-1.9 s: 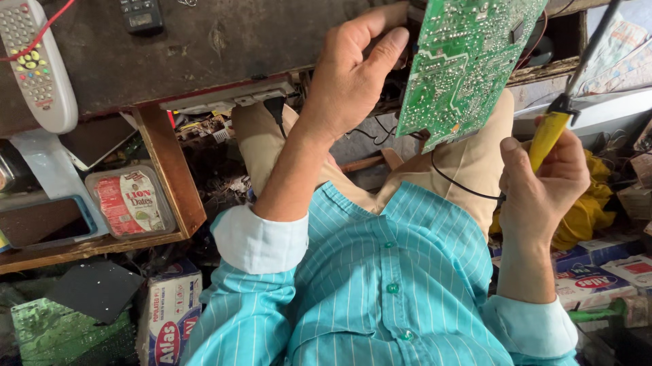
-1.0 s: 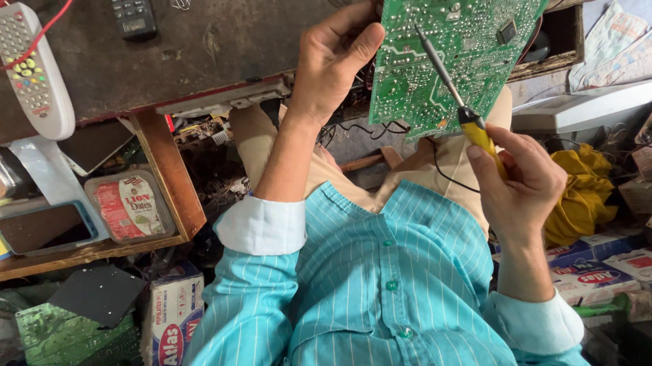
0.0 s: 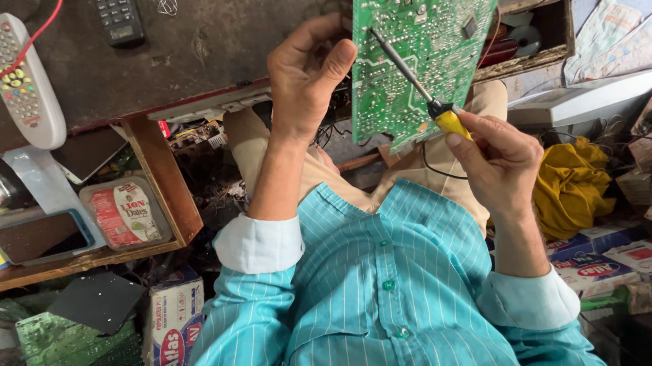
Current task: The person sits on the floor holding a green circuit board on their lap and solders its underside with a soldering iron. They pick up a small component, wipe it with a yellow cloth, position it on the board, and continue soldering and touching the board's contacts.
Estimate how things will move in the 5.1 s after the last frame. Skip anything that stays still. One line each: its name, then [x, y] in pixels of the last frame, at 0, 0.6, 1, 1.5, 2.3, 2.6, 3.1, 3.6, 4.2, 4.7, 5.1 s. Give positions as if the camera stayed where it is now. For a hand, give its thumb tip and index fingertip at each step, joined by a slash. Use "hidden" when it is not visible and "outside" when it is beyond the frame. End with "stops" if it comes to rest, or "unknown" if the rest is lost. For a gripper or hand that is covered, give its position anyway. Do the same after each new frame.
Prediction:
green circuit board: [420, 58] [448, 134] [451, 132] [440, 115] [463, 81] [464, 72] [459, 54] [456, 54] [455, 83] [449, 85] [447, 83]
yellow-handled soldering iron: [444, 117] [456, 166] [457, 161] [467, 163] outside hidden hidden hidden [510, 159] [460, 149] [452, 149]
left hand: [350, 49]/[352, 25] [385, 117]/[388, 100] [391, 118]/[402, 98] [365, 99]/[383, 78] [383, 71]/[393, 51] [386, 66]/[396, 45] [381, 40]/[393, 23] [377, 43]/[388, 28] [361, 60]/[378, 40] [357, 62]/[377, 38] [353, 60]/[371, 50]
right hand: [451, 136]/[461, 112] [459, 179]/[463, 163] [464, 175]/[469, 159] [481, 186]/[490, 166] outside outside outside outside [521, 178]/[537, 160] [470, 170]/[484, 146] [460, 173]/[474, 153]

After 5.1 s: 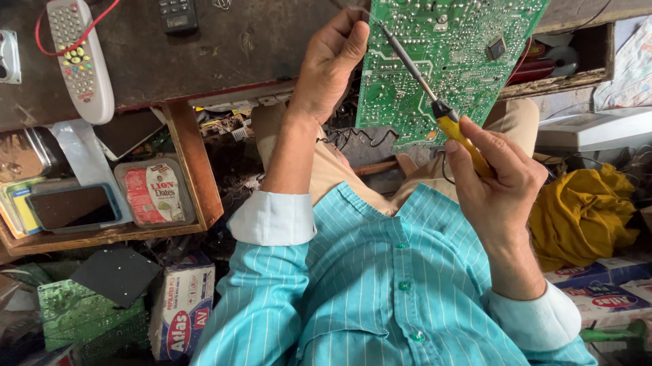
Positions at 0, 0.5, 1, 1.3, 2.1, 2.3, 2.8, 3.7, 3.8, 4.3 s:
left hand: [363, 32]/[380, 26] [358, 33]/[375, 18] [361, 35]/[370, 21] [362, 36]/[377, 20] [363, 31]/[376, 11] [362, 32]/[378, 3] [359, 32]/outside [346, 15]/[367, 4] stops
right hand: [453, 143]/[467, 125] [448, 142]/[452, 119] [450, 142]/[458, 120] [455, 144]/[465, 122] [455, 144]/[463, 124] [455, 143]/[464, 123] [456, 148]/[465, 125] [446, 143]/[457, 120] stops

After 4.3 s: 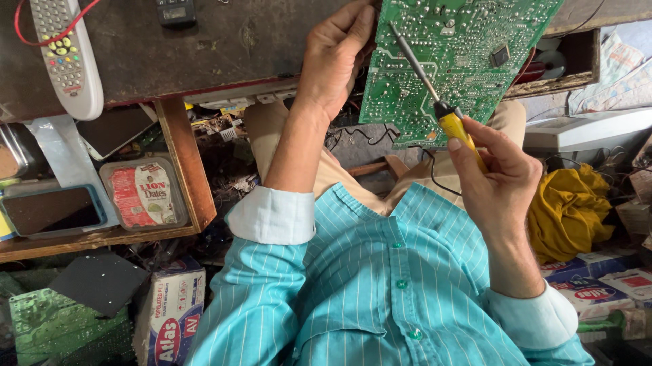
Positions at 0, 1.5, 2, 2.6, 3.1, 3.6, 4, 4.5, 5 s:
green circuit board: [453, 58] [435, 69] stops
yellow-handled soldering iron: [448, 121] [624, 120] [617, 102] [618, 94] hidden hidden hidden [636, 162] hidden
small cylindrical capacitor: hidden [332, 9] [342, 29] [336, 27] [345, 41] [360, 59] [374, 61] [372, 52] outside
left hand: [367, 16]/[386, 2] [319, 11]/[329, 7] [322, 32]/[335, 20] [318, 27]/[327, 12] [335, 54]/[338, 34] [355, 72]/[350, 47] [367, 75]/[363, 49] [373, 60]/[352, 32] outside
right hand: [456, 142]/[465, 120] [613, 143]/[624, 123] [617, 131]/[627, 113] [624, 130]/[637, 115] [651, 172]/[616, 146] [632, 169]/[620, 162] [640, 137]/[632, 134] [646, 150]/[640, 133] [445, 118]/[444, 110]

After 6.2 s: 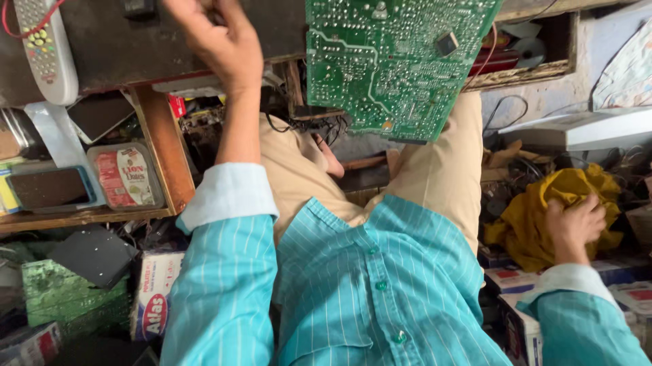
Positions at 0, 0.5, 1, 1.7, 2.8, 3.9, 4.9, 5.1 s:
yellow cloth: [555, 213] [564, 224] [591, 204] [401, 234] [520, 243] [493, 227] [493, 228] [488, 226]
left hand: outside [160, 132]/[123, 135] [360, 175]/[347, 159] [404, 239]/[404, 201] [500, 246]/[494, 188] [455, 189]/[452, 161] [441, 192]/[440, 184] [441, 195]/[438, 186]
right hand: [545, 193]/[601, 181] [596, 217]/[612, 217] [625, 276]/outside [439, 230]/[442, 202] [498, 232]/[520, 199] [499, 190]/[513, 155] [499, 203]/[507, 170] [493, 207]/[500, 174]

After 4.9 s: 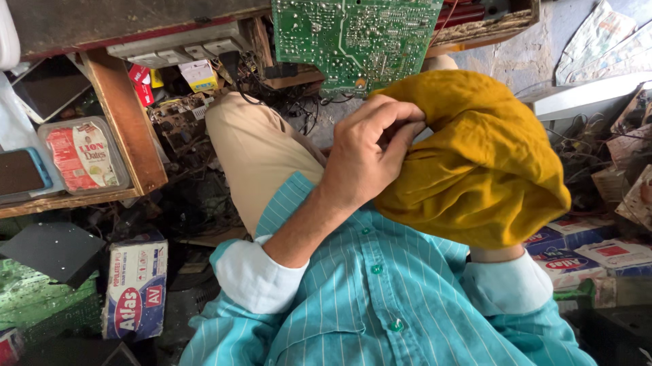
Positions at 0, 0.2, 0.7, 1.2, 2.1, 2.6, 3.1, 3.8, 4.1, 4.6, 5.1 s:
small cylindrical capacitor: hidden hidden hidden hidden [376, 44] [381, 55] [400, 44] [379, 49] [370, 45] [349, 45] [313, 41]
yellow cloth: [474, 161] [469, 159] [463, 163] [474, 165] [595, 240] [557, 200] [556, 171] stops
left hand: [419, 124]/[417, 113] [418, 128]/[416, 118] [409, 134]/[409, 125] [418, 135]/[419, 134] [357, 44]/[379, 38] [360, 52]/[376, 42] [394, 58]/[388, 29] [385, 62]/[363, 30] [372, 57]/[365, 25] [350, 59]/[341, 26] [317, 59]/[306, 28]
right hand: [477, 142]/[483, 111] [472, 148]/[476, 116] [471, 150]/[473, 120] [480, 152]/[480, 123] [549, 199]/[562, 197] [529, 206]/[535, 214] [423, 165]/[425, 161] [411, 304]/[411, 292] [383, 154]/[388, 129] [369, 67]/[366, 53] [361, 38]/[359, 29]

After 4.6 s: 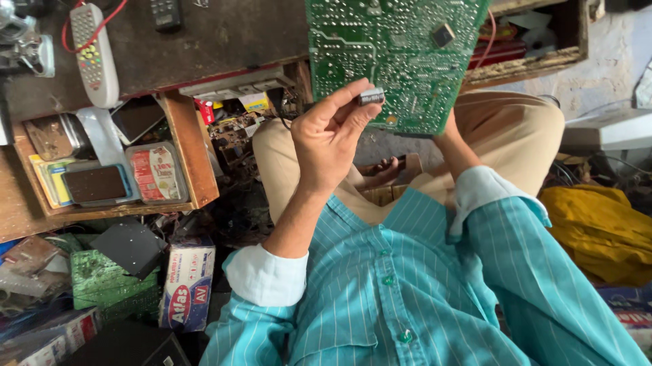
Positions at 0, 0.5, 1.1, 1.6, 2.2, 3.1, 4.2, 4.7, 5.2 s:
yellow-handled soldering iron: hidden hidden hidden [522, 153] outside [606, 98] [409, 107] stops
small cylindrical capacitor: [372, 97] [340, 93] [353, 92] [305, 81] [306, 103] hidden [330, 113] stops
left hand: [373, 109]/[365, 81] [343, 108]/[334, 83] [357, 105]/[350, 79] [304, 87]/[304, 81] [300, 109]/[304, 106] [327, 121]/[327, 106] [335, 120]/[335, 107] stops
right hand: [404, 99]/[402, 85] [397, 73]/[396, 64] [411, 73]/[406, 67] [520, 176]/[514, 164] outside [642, 133]/[629, 123] [429, 131]/[432, 114] [424, 134]/[429, 112] [424, 134]/[428, 114]

